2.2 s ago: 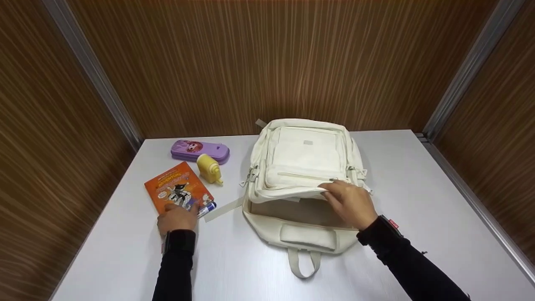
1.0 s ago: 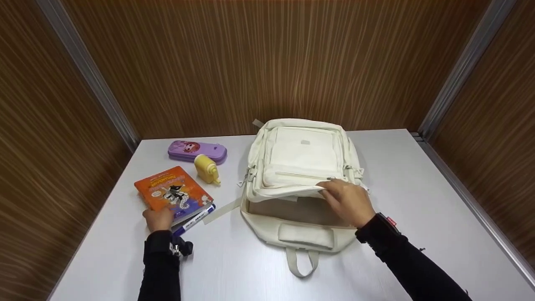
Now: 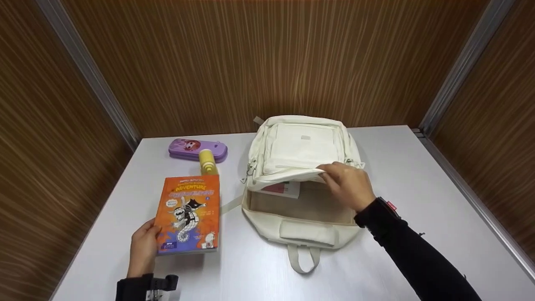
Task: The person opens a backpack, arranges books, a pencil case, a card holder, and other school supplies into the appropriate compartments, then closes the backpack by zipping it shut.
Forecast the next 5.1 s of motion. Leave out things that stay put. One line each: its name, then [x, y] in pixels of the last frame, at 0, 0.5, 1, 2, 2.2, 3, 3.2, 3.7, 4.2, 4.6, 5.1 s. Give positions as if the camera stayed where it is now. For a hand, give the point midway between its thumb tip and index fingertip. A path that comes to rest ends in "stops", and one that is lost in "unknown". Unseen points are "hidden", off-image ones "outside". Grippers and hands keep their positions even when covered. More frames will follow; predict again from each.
orange cartoon book: [188, 214] [214, 231] [268, 217] [313, 194] [311, 189] [311, 190] [307, 192] hidden hidden hidden hidden
left hand: [163, 219] [191, 225] [246, 210] [297, 181] [298, 176] [298, 182] [292, 193] [270, 221] [275, 231] [268, 214] [284, 207]
right hand: [323, 171] [324, 164] [323, 164] [324, 169] [324, 170] [325, 174] [326, 179] [324, 201] [334, 214] [327, 217] unknown

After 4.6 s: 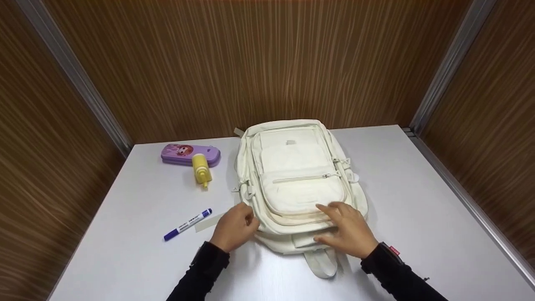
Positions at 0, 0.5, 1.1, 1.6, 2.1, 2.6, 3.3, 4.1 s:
left hand: [262, 219] [278, 211] [300, 230] [307, 229] [265, 190] [272, 200] [277, 205] unknown

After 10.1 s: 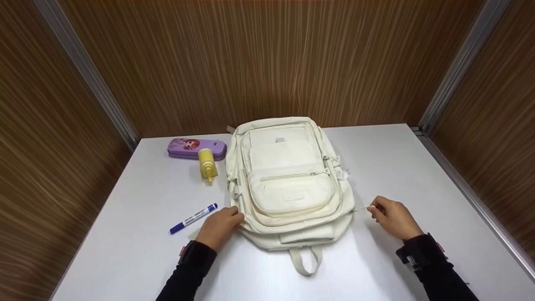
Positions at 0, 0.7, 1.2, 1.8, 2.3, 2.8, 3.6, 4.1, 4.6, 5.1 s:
cream backpack: [288, 181] [287, 182] [286, 181] [283, 183] [278, 185] stops
left hand: [244, 221] [306, 225] [321, 223] [307, 229] [283, 234] [271, 237] [255, 240] [252, 234] [251, 234] [259, 233]
right hand: [372, 210] [364, 224] [359, 226] [358, 217] [348, 217] [348, 207] [346, 209] [334, 198] [334, 201] [328, 209]

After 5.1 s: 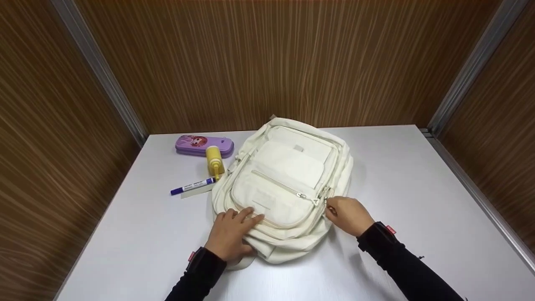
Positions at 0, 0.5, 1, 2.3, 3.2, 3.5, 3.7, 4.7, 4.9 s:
cream backpack: [283, 187] [285, 185] [286, 184] [287, 183] [292, 181] stops
left hand: [265, 231] [282, 230] [295, 230] [267, 234] [299, 230] [309, 228] [306, 224] [272, 204] [276, 206]
right hand: [336, 210] [335, 220] [335, 228] [326, 229] [329, 230] [323, 234] [317, 231] [333, 229] [337, 229]

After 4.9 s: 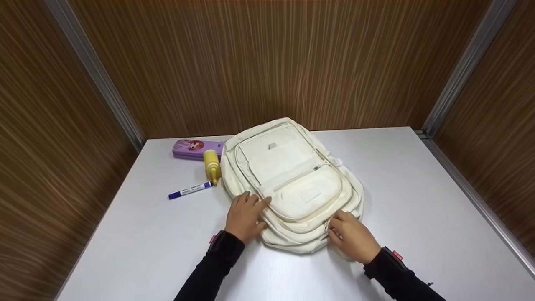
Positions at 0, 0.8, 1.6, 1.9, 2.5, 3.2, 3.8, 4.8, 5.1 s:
cream backpack: [291, 182] [293, 182] [294, 182] [294, 183] [295, 183] [297, 184] [297, 184] [305, 184] [306, 184]
left hand: [274, 208] [294, 216] [308, 216] [281, 216] [271, 209] [280, 214] [296, 218] [271, 200] [275, 199]
right hand: [334, 231] [327, 238] [318, 227] [326, 222] [331, 222] [296, 218] [334, 188] [325, 211] [324, 210]

